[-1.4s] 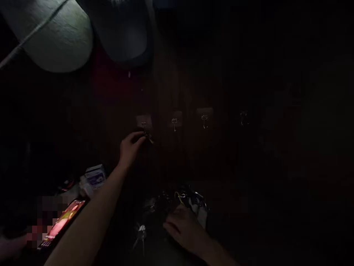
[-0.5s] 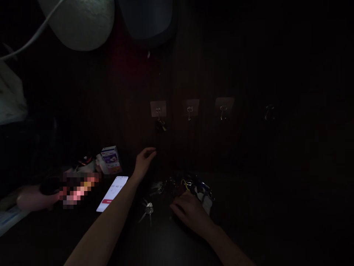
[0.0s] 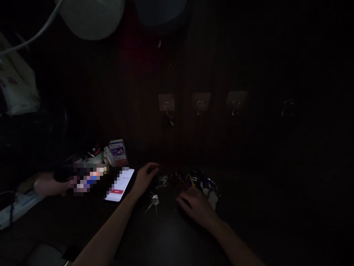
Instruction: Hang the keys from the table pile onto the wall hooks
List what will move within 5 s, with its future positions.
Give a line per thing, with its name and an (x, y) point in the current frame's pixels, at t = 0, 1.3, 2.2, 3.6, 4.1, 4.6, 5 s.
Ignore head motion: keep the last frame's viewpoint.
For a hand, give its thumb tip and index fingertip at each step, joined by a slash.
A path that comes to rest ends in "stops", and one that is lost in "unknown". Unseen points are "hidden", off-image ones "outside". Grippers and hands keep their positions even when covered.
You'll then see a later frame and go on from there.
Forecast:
bunch of round-headed silver keys: (154, 202) (154, 202) (154, 202) (155, 190) (158, 191) (163, 186) (164, 189)
left hand: (158, 169)/(159, 166) (152, 182)/(155, 183) (153, 183)/(156, 181) (153, 178)/(154, 181) (157, 181)/(157, 185) (160, 183)/(164, 179) (162, 185)/(163, 186)
right hand: (178, 198)/(180, 204) (178, 193)/(180, 200) (179, 191)/(181, 198) (173, 188)/(172, 193) (162, 198)/(161, 187) (172, 188)/(169, 185) (173, 187)/(169, 184)

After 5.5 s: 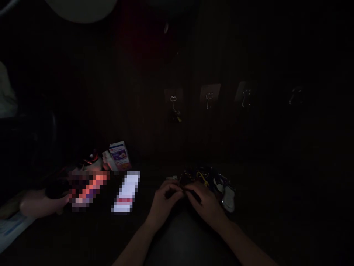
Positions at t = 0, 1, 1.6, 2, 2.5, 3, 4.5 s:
bunch of round-headed silver keys: hidden hidden (172, 182) (167, 150) (177, 118) (175, 118) (174, 121)
left hand: (181, 193)/(182, 194) (181, 196)/(182, 193) (169, 176)/(170, 179) (165, 141)/(165, 142) (172, 108)/(173, 109) (172, 110)/(172, 111) (166, 162)/(165, 152)
right hand: (188, 193)/(183, 190) (188, 193)/(184, 194) (189, 192)/(185, 192) (190, 191)/(186, 191) (190, 191)/(186, 191) (190, 194)/(185, 194) (188, 196)/(184, 197)

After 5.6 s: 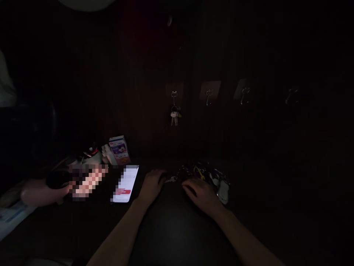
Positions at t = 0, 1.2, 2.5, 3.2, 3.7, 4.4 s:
small bunch of dull silver keys: (171, 179) hidden (183, 183) (185, 184) (186, 186) (185, 187)
left hand: (164, 178)/(168, 174) (180, 183)/(179, 175) (180, 180)/(181, 172) (181, 180)/(184, 177) (186, 191)/(189, 184) (186, 194)/(185, 195)
right hand: (185, 187)/(181, 187) (185, 187)/(180, 184) (190, 179)/(190, 181) (189, 178)/(189, 182) (189, 177)/(190, 182) (188, 179)/(188, 184)

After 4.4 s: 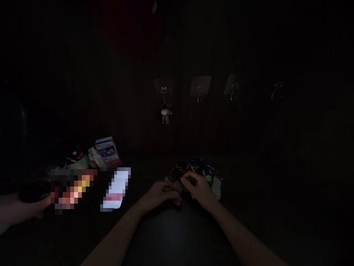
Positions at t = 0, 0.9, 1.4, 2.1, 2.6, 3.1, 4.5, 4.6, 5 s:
small bunch of dull silver keys: (178, 187) (175, 186) (156, 161) (163, 110) (163, 111) stops
left hand: (180, 194)/(179, 195) (174, 183)/(176, 184) (156, 150)/(157, 152) (163, 100)/(164, 102) (163, 100)/(164, 102) (159, 116)/(162, 111) (169, 179)/(173, 171) (167, 176)/(170, 169) (160, 170)/(161, 165)
right hand: (181, 178)/(182, 183) (178, 181)/(178, 186) (182, 178)/(180, 182) (182, 178)/(180, 182) (181, 179)/(180, 184) (183, 179)/(181, 182) (182, 182)/(177, 175) (181, 185)/(177, 178) (181, 183)/(180, 182)

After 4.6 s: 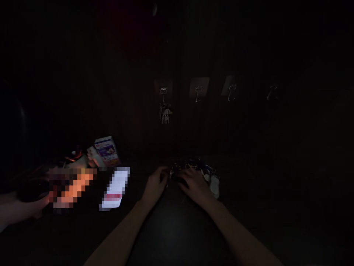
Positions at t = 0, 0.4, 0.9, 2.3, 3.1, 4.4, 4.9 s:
dark keychain with beads and ring: hidden (177, 175) (181, 174) (186, 172) (201, 117) (196, 114) (196, 114)
single silver key on red cord: (168, 182) (159, 183) hidden hidden hidden hidden (161, 182)
left hand: (166, 175)/(170, 169) (159, 169)/(160, 164) (162, 172)/(166, 167) (179, 181)/(183, 174) (175, 178)/(179, 180) (164, 170)/(164, 166) (157, 166)/(160, 164)
right hand: (180, 184)/(176, 177) (180, 182)/(179, 181) (184, 169)/(183, 169) (193, 163)/(193, 159) (205, 112)/(207, 108) (199, 152)/(198, 149) (191, 169)/(185, 169)

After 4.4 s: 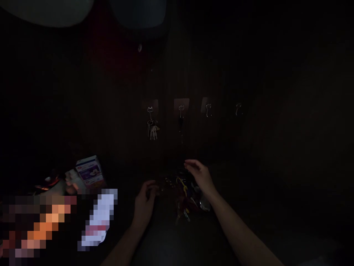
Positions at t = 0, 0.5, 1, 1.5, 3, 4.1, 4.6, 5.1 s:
single silver key on red cord: hidden (151, 202) (152, 200) (161, 200) (166, 186) (173, 184) (189, 173) (190, 134)
left hand: (154, 187)/(154, 183) (147, 185)/(149, 182) (155, 199)/(156, 198) (158, 196)/(161, 199) (151, 182)/(151, 182) (160, 177)/(161, 180) (179, 155)/(178, 156) (188, 116)/(189, 114)
right hand: (186, 165)/(186, 162) (181, 184)/(175, 184) (179, 187)/(173, 188) (170, 198)/(163, 192) (173, 192)/(168, 183) (177, 181)/(177, 185) (190, 173)/(189, 173) (195, 139)/(194, 139)

